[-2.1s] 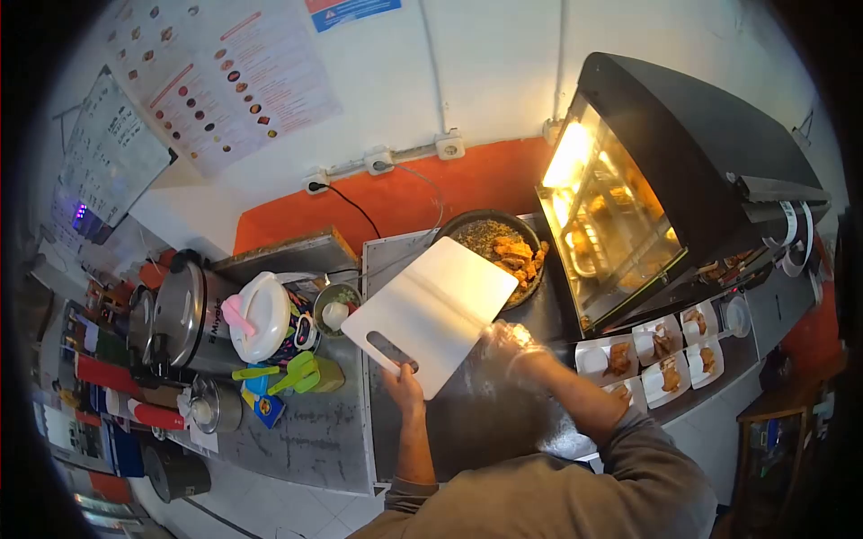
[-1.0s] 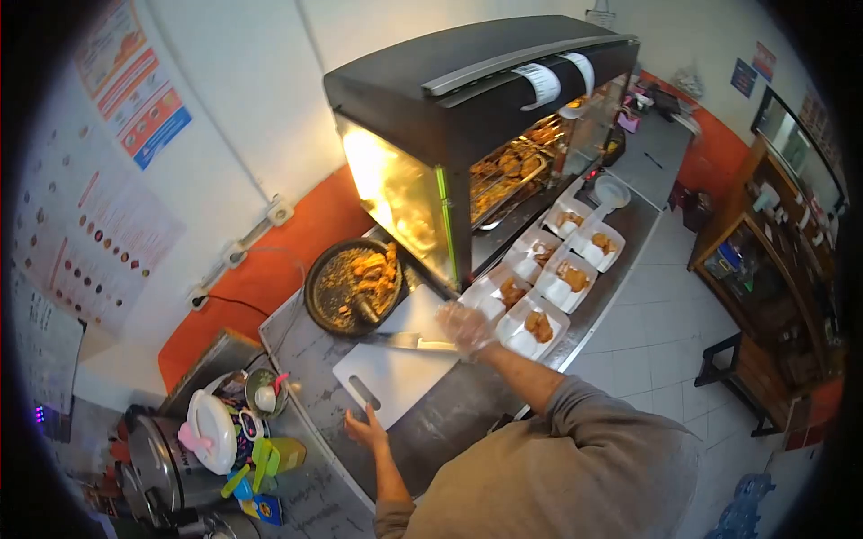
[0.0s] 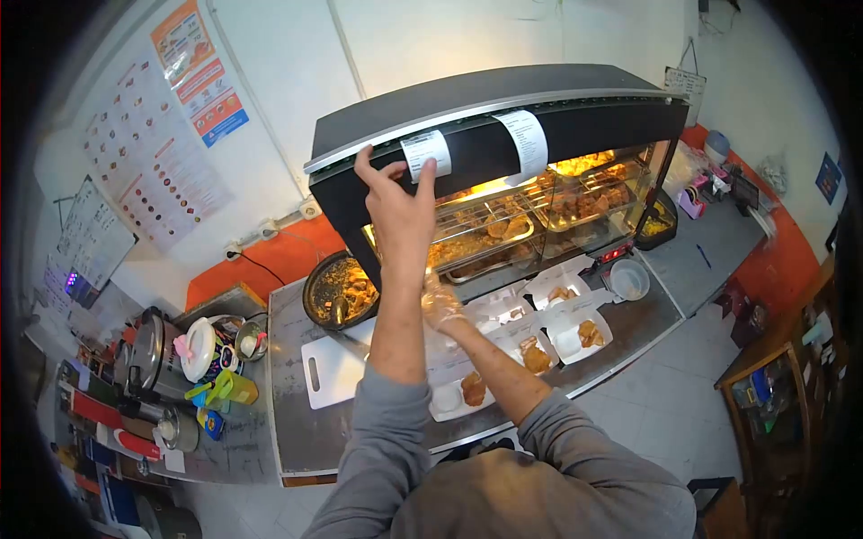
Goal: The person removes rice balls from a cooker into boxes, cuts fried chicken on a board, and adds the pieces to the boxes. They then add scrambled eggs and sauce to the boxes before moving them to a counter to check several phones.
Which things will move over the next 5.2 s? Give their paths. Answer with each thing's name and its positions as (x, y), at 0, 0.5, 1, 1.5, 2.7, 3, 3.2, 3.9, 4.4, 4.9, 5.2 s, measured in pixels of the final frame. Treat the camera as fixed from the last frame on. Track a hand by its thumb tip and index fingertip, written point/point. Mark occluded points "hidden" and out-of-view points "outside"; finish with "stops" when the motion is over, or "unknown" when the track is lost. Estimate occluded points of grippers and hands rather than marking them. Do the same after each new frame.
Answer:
paper order receipt: (426, 154) (418, 410) (502, 400) (575, 385) (692, 255) (703, 237) hidden hidden hidden hidden hidden
takeaway box with rice and chicken: (458, 393) (458, 393) (449, 398) (549, 380) (678, 276) (691, 256) (702, 241) stops
takeaway box with rice and chicken: (527, 354) (527, 354) (518, 369) (620, 344) (700, 256) (709, 244) (715, 233) stops
takeaway box with rice and chicken: (580, 336) (583, 332) (576, 350) (661, 332) (718, 252) (723, 235) (728, 224) stops
takeaway box with rice and chicken: (442, 345) (442, 345) (442, 345) (442, 345) hidden hidden hidden (451, 345) (438, 353) (487, 381) (570, 366)
takeaway box with rice and sliced chicken: (502, 313) (502, 313) (502, 313) (502, 313) (502, 313) (502, 313) (502, 313) (502, 313) (500, 333) (553, 363) (614, 340)
takeaway box with rice and chicken: (557, 292) (557, 292) (557, 292) (557, 292) (557, 292) (557, 292) (557, 292) (557, 292) (548, 314) (605, 348) (652, 326)
left hand: (430, 170)/(374, 150) (421, 394)/(422, 398) (491, 380)/(482, 385) (592, 362)/(578, 371) (703, 260)/(699, 263) (716, 235)/(712, 241) (721, 237)/(720, 237) (491, 345)/(484, 347) (473, 341)/(470, 342) (515, 367)/(509, 362) (593, 348)/(586, 345)
right hand: (410, 295)/(422, 267) (552, 352)/(557, 348) (548, 362)/(549, 364) (647, 337)/(646, 337) (716, 245)/(717, 249) (720, 229)/(721, 232) (725, 221)/(727, 223) (593, 294)/(592, 296) (521, 332)/(526, 332) (575, 366)/(572, 368) (631, 344)/(623, 350)

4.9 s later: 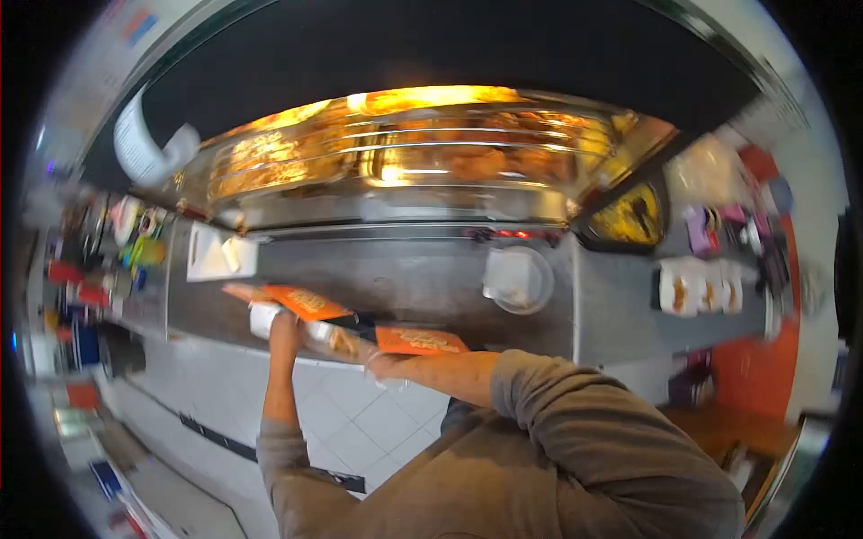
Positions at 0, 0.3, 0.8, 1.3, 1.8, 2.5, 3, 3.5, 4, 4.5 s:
paper order receipt: hidden hidden hidden (678, 320) (725, 313) (750, 274) (751, 274) (751, 290) stops
takeaway box with rice and chicken: (274, 319) (309, 357) (530, 343) (631, 326) (679, 327) (672, 329) stops
takeaway box with rice and sliced chicken: (333, 337) (394, 363) (636, 344) (697, 327) stops
takeaway box with rice and chicken: (411, 353) (481, 367) (678, 347) (715, 332) (726, 320) stops
dark sauce packet: hidden hidden hidden hidden hidden hidden (746, 270) (730, 290) stops
left hand: (300, 319)/(299, 310) (355, 359)/(354, 349) (602, 344)/(597, 339) (686, 330)/(681, 328) (729, 321)/(729, 305) (752, 285)/(748, 269) (752, 285)/(750, 270) (752, 300)/(751, 284) stops
right hand: (344, 358)/(353, 354) (412, 383)/(412, 378) (669, 362)/(665, 357) (713, 328)/(711, 327) (750, 312)/(747, 311) (742, 209)/(741, 207) (777, 253)/(772, 253) (745, 213)/(742, 211) (740, 205)/(740, 203) (774, 230)/(771, 230)

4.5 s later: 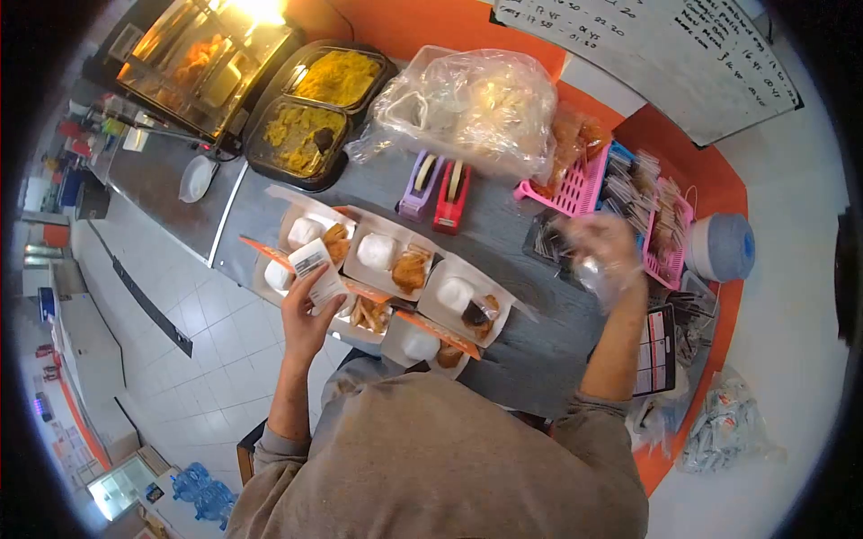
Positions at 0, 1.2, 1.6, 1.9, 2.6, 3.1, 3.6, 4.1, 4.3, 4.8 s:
paper order receipt: (318, 272) (271, 274) (231, 272) (198, 286) (199, 264) (224, 252) (252, 270) (252, 278) (255, 283) (250, 300)
dark sauce packet: (557, 236) (402, 268) stops
dark sauce packet: hidden (577, 207) (323, 241) (330, 236) stops
dark sauce packet: hidden hidden hidden hidden (313, 261) (295, 284) stops
dark sauce packet: hidden hidden hidden hidden hidden hidden hidden hidden (419, 328) (369, 313)
left hand: (343, 300)/(327, 266) (296, 291)/(282, 267) (249, 285)/(240, 266) (210, 293)/(203, 279) (208, 272)/(205, 258) (237, 270)/(229, 245) (270, 292)/(255, 266) (275, 295)/(259, 266) (275, 301)/(259, 272) (267, 315)/(250, 288)
right hand: (570, 231)/(568, 229) (586, 202)/(579, 195) (309, 233)/(315, 232) (310, 233)/(317, 231) (271, 262)/(268, 253) (537, 204)/(548, 200) (606, 222)/(609, 210) (587, 234)/(589, 230) (414, 334)/(415, 329) (613, 212)/(614, 210)

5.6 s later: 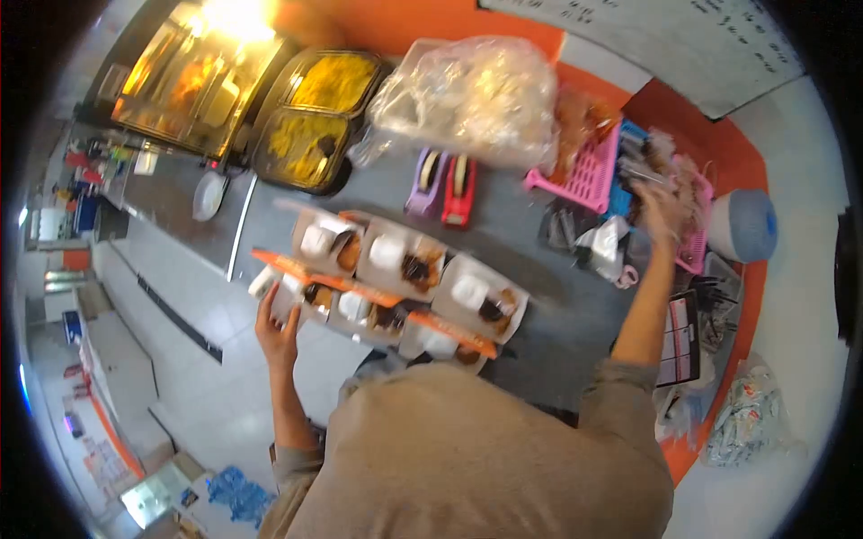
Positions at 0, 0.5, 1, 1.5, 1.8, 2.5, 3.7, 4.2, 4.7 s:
paper order receipt: (274, 288) (280, 265) (213, 234) (220, 191) (231, 182) (243, 168) (188, 252) (194, 242) (200, 223)
green vegetable garnish: hidden hidden hidden hidden hidden hidden hidden (455, 96) (365, 213)
left hand: (297, 308)/(278, 284) (305, 296)/(278, 247) (228, 269)/(211, 215) (232, 222)/(221, 173) (242, 209)/(232, 165) (251, 191)/(246, 167) (203, 253)/(188, 244) (208, 248)/(196, 237) (216, 235)/(206, 219)
right hand: (639, 197)/(641, 197) (472, 370)/(481, 358) (393, 303)/(415, 303) (386, 126)/(395, 120) (405, 100)/(408, 98) (324, 132)/(331, 122) (441, 108)/(454, 105) (416, 96)/(432, 90) (306, 218)/(321, 218)

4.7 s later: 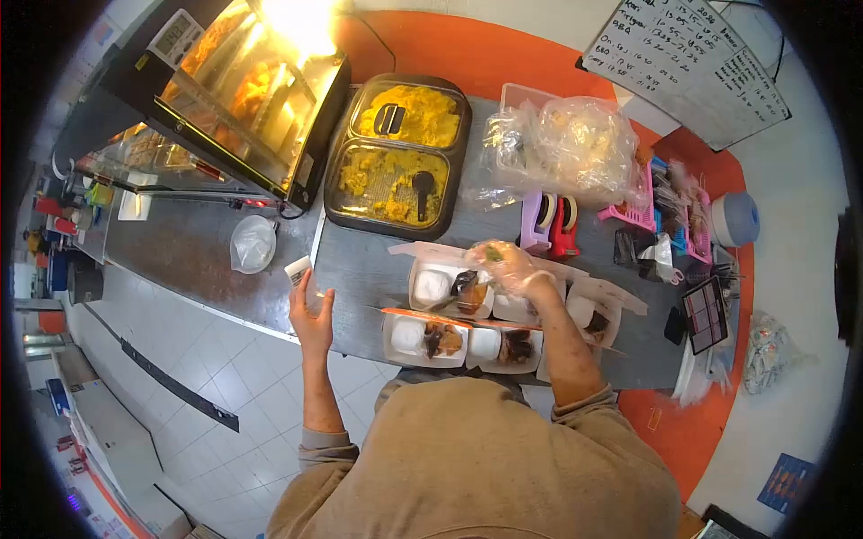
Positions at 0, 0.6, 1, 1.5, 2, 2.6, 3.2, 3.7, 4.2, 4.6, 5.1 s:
paper order receipt: (302, 276) (315, 289) (328, 276) (319, 304) (350, 282) (375, 328) (347, 336) (358, 380) (355, 321) hidden hidden
crumpled clear plastic glove: hidden hidden hidden hidden hidden hidden (306, 236) (306, 236) (306, 236) (288, 244) (241, 240)
green vegetable garnish: (494, 253) (514, 301) (514, 301) (514, 301) (514, 301) (514, 301) (514, 301) (514, 301) (514, 301) (514, 301) hidden
green vegetable garnish: hidden hidden hidden hidden (592, 189) (400, 344) stops
left hand: (331, 291)/(311, 271) (340, 299)/(321, 282) (352, 290)/(334, 272) (342, 313)/(323, 298) (378, 295)/(359, 273) (397, 346)/(377, 325) (375, 350)/(352, 333) (382, 386)/(360, 374) (375, 331)/(358, 316) (292, 252)/(271, 242) (246, 253)/(232, 240)
right hand: (477, 263)/(481, 262) (574, 311)/(582, 297) (522, 152)/(521, 148) (514, 149)/(514, 143) (589, 171)/(584, 177) (439, 346)/(436, 336) (553, 165)/(550, 155) (525, 146)/(529, 143) (569, 366)/(574, 359) (503, 381)/(512, 374) (430, 279)/(440, 280)

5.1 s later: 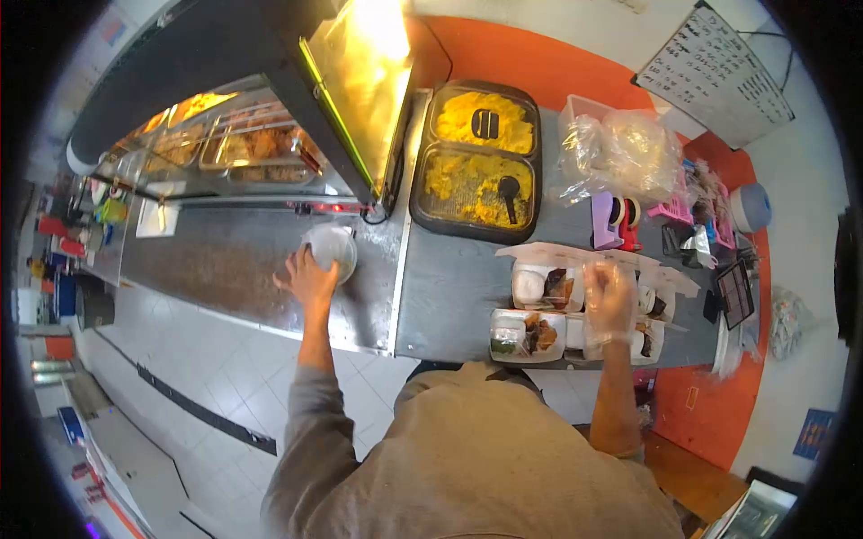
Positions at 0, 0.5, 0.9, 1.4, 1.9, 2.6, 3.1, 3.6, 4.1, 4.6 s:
paper order receipt: hidden hidden (407, 179) (414, 60) (326, 351) (148, 361) (114, 279) (120, 244) (139, 241) (127, 251)
food warmer lid with clear windows: (477, 159) (481, 160) (483, 152) (504, 40) (498, 30) stops
crumpled clear plastic glove: (324, 248) (172, 227) (172, 227) (172, 227) (172, 227) (172, 227) (172, 227) (172, 227) (172, 227) (161, 265)
left hand: (330, 262)/(311, 248) (421, 186)/(411, 191) (422, 177)/(415, 181) (431, 69)/(416, 53) (352, 350)/(323, 336) (178, 359)/(150, 356) (124, 283)/(113, 276) (125, 247)/(124, 239) (138, 240)/(143, 235) (126, 263)/(128, 259)
right hand: (585, 271)/(587, 273) (541, 179)/(538, 193) (548, 177)/(538, 205) (593, 71)/(591, 69) (461, 175)/(446, 188) (151, 336)/(154, 331) (123, 290)/(119, 283) (129, 220)/(129, 213) (161, 227)/(165, 215) (128, 278)/(129, 271)

